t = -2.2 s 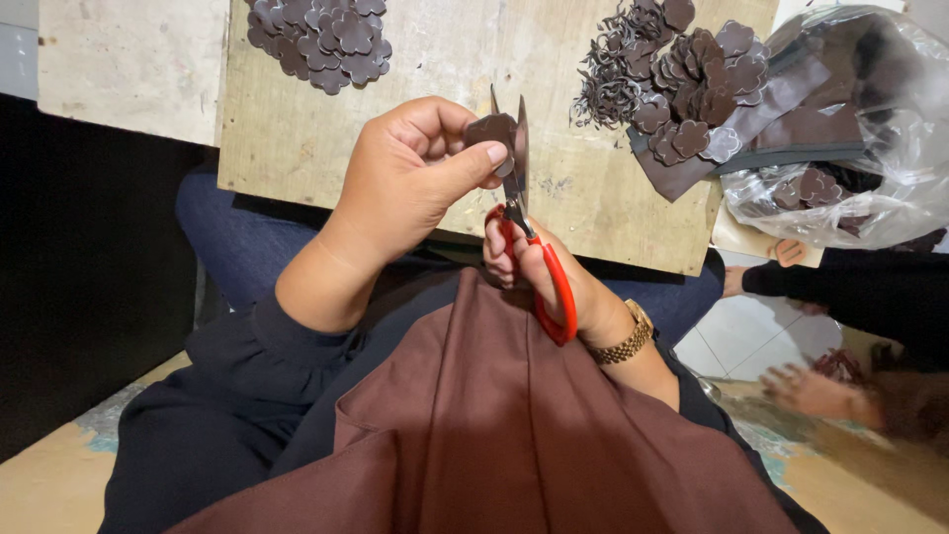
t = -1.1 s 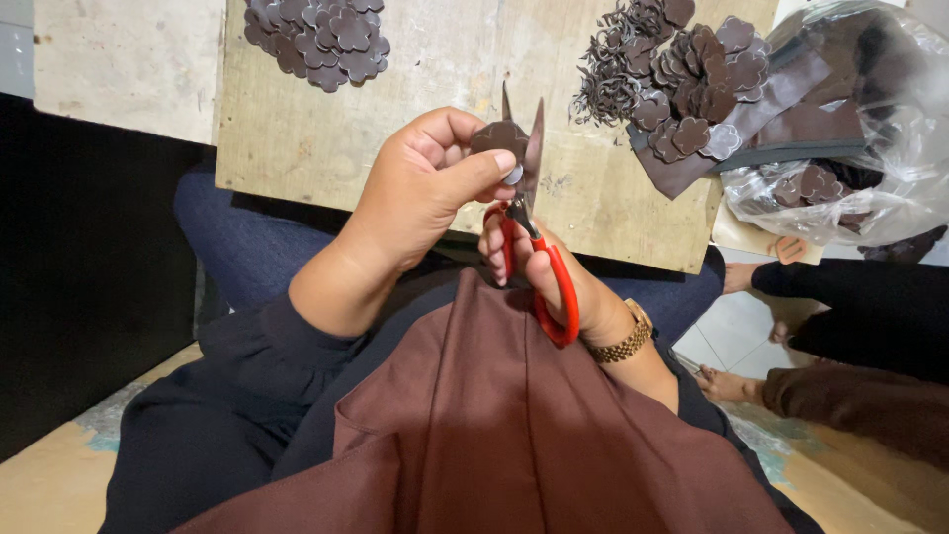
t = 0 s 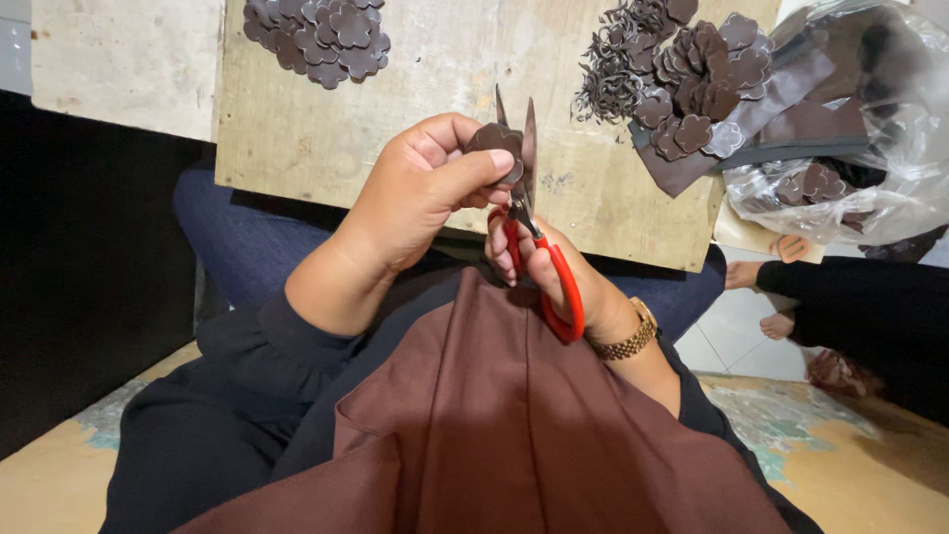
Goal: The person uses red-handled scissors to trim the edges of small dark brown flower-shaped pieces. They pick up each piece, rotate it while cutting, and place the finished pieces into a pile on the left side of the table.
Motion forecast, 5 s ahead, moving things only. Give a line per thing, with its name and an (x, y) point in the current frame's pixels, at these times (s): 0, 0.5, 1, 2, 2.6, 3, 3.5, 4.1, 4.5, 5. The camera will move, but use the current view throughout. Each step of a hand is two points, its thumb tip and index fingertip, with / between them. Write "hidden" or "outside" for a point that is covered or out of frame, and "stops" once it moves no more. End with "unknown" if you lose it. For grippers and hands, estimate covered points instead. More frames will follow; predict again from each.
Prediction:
dark brown flower-shaped piece: (495, 153) (503, 160) (493, 154) (478, 146) (471, 150) (470, 151) (464, 146) (465, 142) (473, 152) (481, 139)
left hand: (500, 154)/(501, 154) (505, 163)/(506, 163) (500, 159)/(498, 154) (482, 140)/(483, 143) (481, 143)/(481, 148) (481, 147)/(479, 150) (474, 142)/(475, 147) (476, 143)/(475, 145) (483, 157)/(483, 156) (485, 157)/(489, 157)
right hand: (538, 253)/(486, 239) (538, 241)/(506, 250) (532, 239)/(510, 251) (520, 242)/(506, 255) (523, 242)/(500, 255) (522, 240)/(501, 257) (517, 244)/(502, 261) (516, 239)/(498, 261) (521, 242)/(500, 256) (526, 233)/(506, 250)

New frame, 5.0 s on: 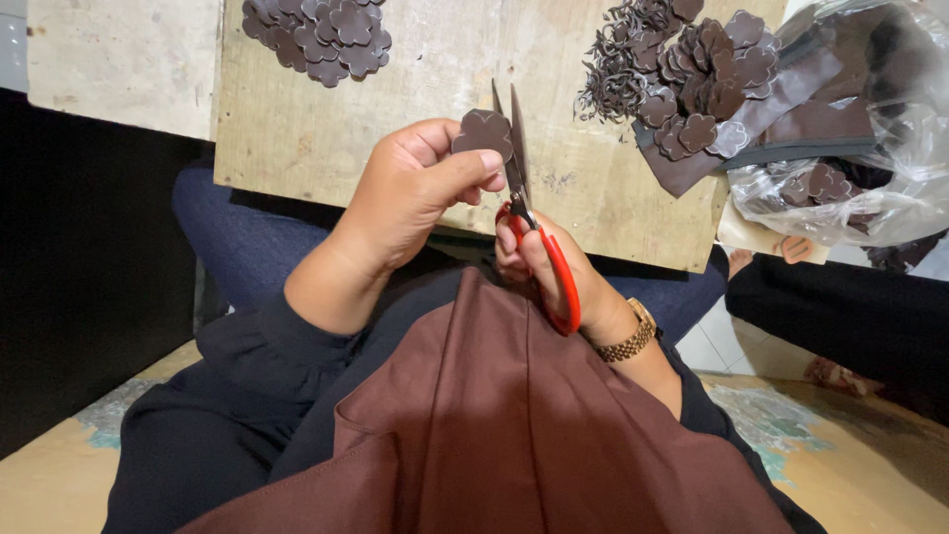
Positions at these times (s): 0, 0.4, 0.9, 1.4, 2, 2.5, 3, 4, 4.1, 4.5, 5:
dark brown flower-shaped piece: (483, 138) (478, 144) (473, 142) (474, 147) (470, 146) (479, 155) (491, 158) (503, 167) (505, 170) (498, 163) (508, 161)
left hand: (487, 156)/(491, 157) (487, 156)/(488, 166) (481, 155)/(484, 160) (486, 163)/(483, 169) (480, 162)/(476, 173) (489, 170)/(484, 182) (492, 166)/(488, 166) (499, 170)/(501, 169) (500, 171)/(501, 170) (499, 160)/(498, 158) (503, 160)/(494, 167)
right hand: (528, 233)/(508, 251) (524, 243)/(499, 253) (526, 242)/(507, 259) (524, 246)/(496, 255) (525, 246)/(502, 261) (526, 245)/(495, 256) (531, 249)/(490, 250) (542, 253)/(488, 250) (546, 260)/(485, 254) (535, 241)/(505, 255) (537, 236)/(508, 246)

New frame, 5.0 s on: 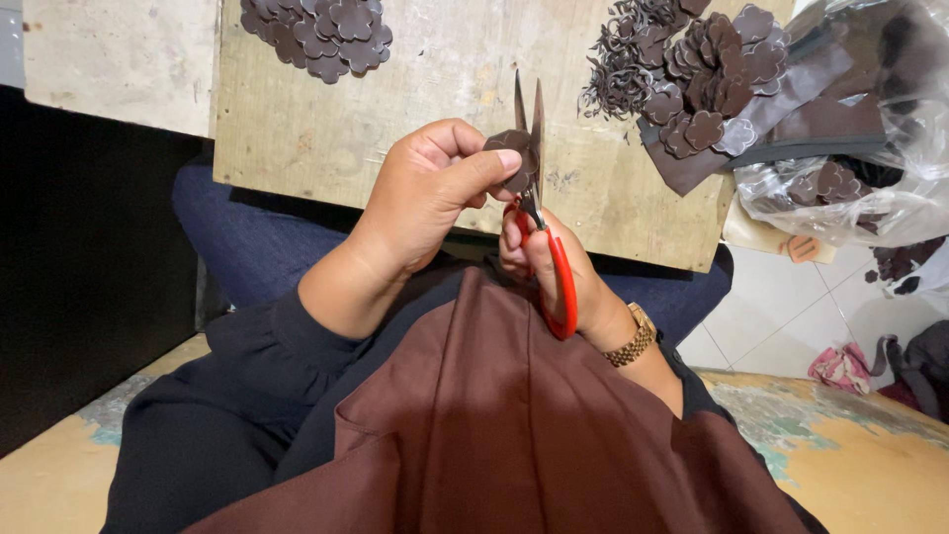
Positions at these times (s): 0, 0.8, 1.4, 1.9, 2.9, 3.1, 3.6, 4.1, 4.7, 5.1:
red-handled scissors: (531, 208) (524, 211) (517, 210) stops
dark brown flower-shaped piece: (510, 159) (491, 161) (479, 152) (472, 138) (475, 151) (476, 152) (474, 153) (479, 155) (483, 144) (479, 144)
left hand: (505, 158)/(497, 165) (489, 153)/(475, 159) (478, 140)/(466, 149) (477, 134)/(473, 135) (480, 147)/(477, 156) (481, 148)/(475, 158) (481, 148)/(471, 160) (484, 159)/(480, 161) (484, 157)/(486, 154) (487, 159)/(484, 165)
right hand: (539, 235)/(510, 245) (530, 240)/(511, 257) (521, 245)/(509, 259) (522, 236)/(498, 251) (528, 245)/(493, 253) (523, 238)/(497, 255) (521, 243)/(503, 259) (533, 252)/(489, 249) (533, 246)/(507, 257) (534, 255)/(496, 253)

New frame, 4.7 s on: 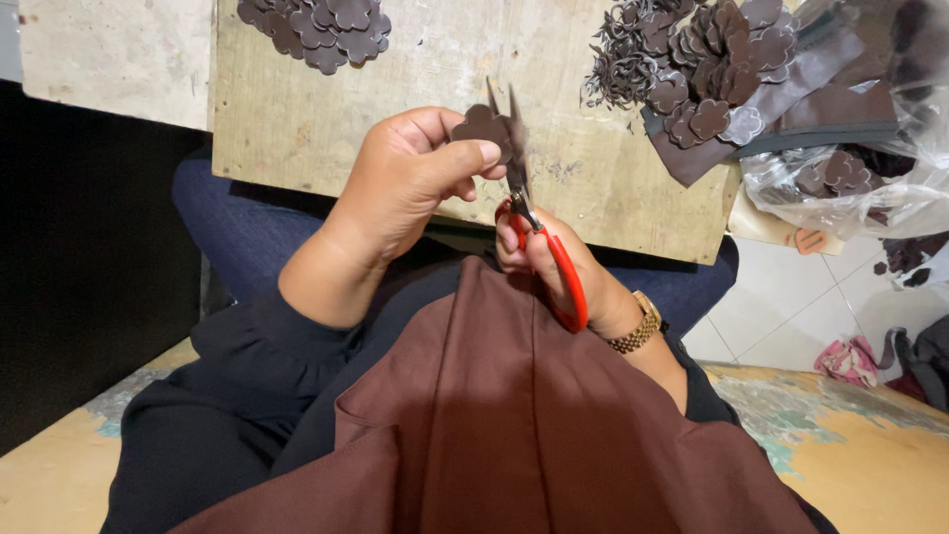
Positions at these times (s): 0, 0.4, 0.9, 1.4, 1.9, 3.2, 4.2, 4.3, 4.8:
dark brown flower-shaped piece: (483, 135) (480, 135) (475, 134) (482, 144) (481, 143) (491, 143) (495, 142) (496, 142) (504, 152)
left hand: (484, 149)/(487, 145) (487, 151)/(485, 157) (480, 148)/(480, 153) (482, 159)/(479, 166) (483, 156)/(479, 164) (497, 153)/(492, 156) (499, 152)/(493, 151) (503, 152)/(499, 152) (501, 158)/(501, 165)
right hand: (534, 239)/(508, 250) (536, 248)/(497, 246) (534, 237)/(508, 251) (536, 254)/(495, 246) (532, 245)/(507, 257) (539, 254)/(495, 242) (539, 239)/(511, 250) (537, 237)/(503, 241) (554, 259)/(495, 247)

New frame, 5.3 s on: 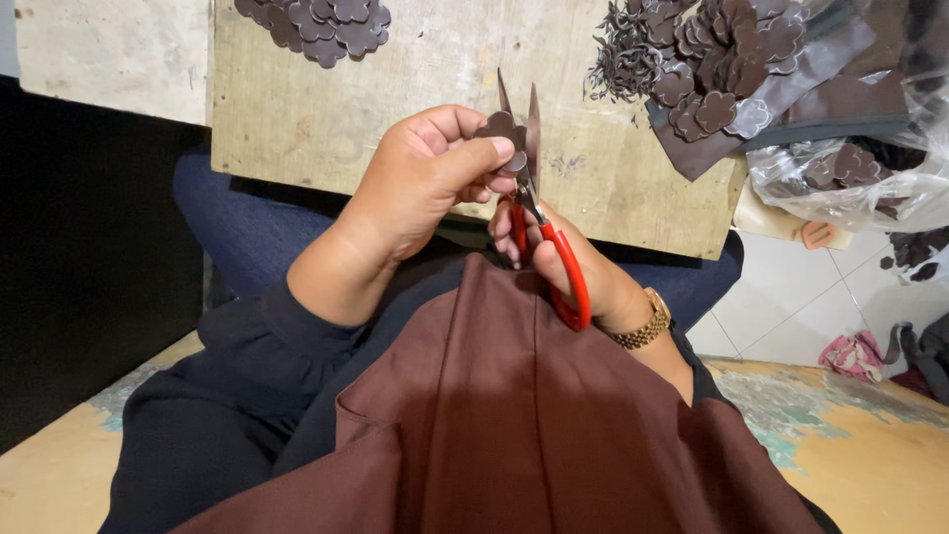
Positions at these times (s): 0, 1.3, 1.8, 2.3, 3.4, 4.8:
red-handled scissors: (528, 202) (533, 199) (540, 186) (542, 181) (528, 195) (556, 182)
dark brown flower-shaped piece: (501, 142) (511, 140) (523, 135) (525, 134) (488, 124) (478, 95)
left hand: (501, 143)/(503, 140) (505, 142)/(504, 147) (517, 135)/(509, 146) (518, 134)/(513, 144) (484, 122)/(486, 122) (459, 105)/(477, 88)
right hand: (545, 251)/(494, 228) (551, 232)/(507, 239) (548, 211)/(520, 226) (546, 213)/(520, 226) (533, 223)/(517, 243) (556, 195)/(540, 220)

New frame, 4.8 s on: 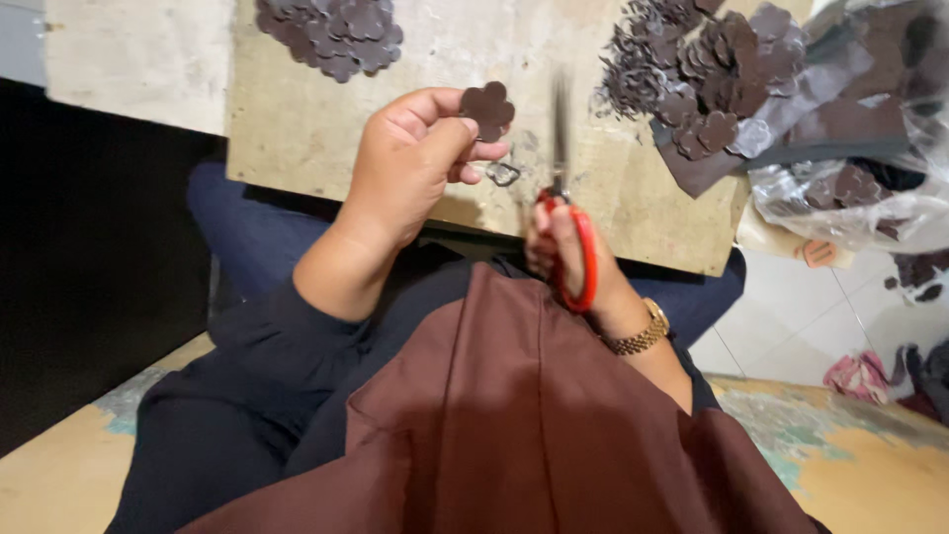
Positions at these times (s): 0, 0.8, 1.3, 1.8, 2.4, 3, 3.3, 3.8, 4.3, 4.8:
red-handled scissors: (560, 196) (670, 169) (669, 170) (672, 177) (667, 188) (661, 181) (656, 181) (654, 182) (658, 181) (666, 174)
dark brown flower-shaped piece: (486, 111) (393, 51) hidden hidden hidden hidden hidden hidden hidden hidden
pile of trimmed brown flower pieces: (329, 27) (329, 27) outside outside outside stops
dark brown flower-shaped piece: hidden hidden hidden hidden hidden hidden hidden hidden (615, 31) (552, 31)
thin curled brown trimming: (504, 174) (504, 174) (504, 174) (504, 174) (546, 157) hidden hidden hidden hidden hidden
left hand: (468, 120)/(486, 104) (395, 58)/(393, 56) (428, 8)/outside outside (582, 163)/(570, 60) (682, 122)/(704, 69) (667, 117)/(665, 80) (669, 44)/(654, 48) outside/(619, 1) (552, 24)/(551, 1)
right hand: (561, 209)/(545, 233) (639, 163)/(622, 185) (635, 168)/(627, 190) (635, 177)/(624, 208) (640, 171)/(623, 196) (630, 165)/(611, 189) (623, 167)/(610, 187) (619, 161)/(606, 184) (623, 164)/(610, 186) (631, 160)/(613, 183)

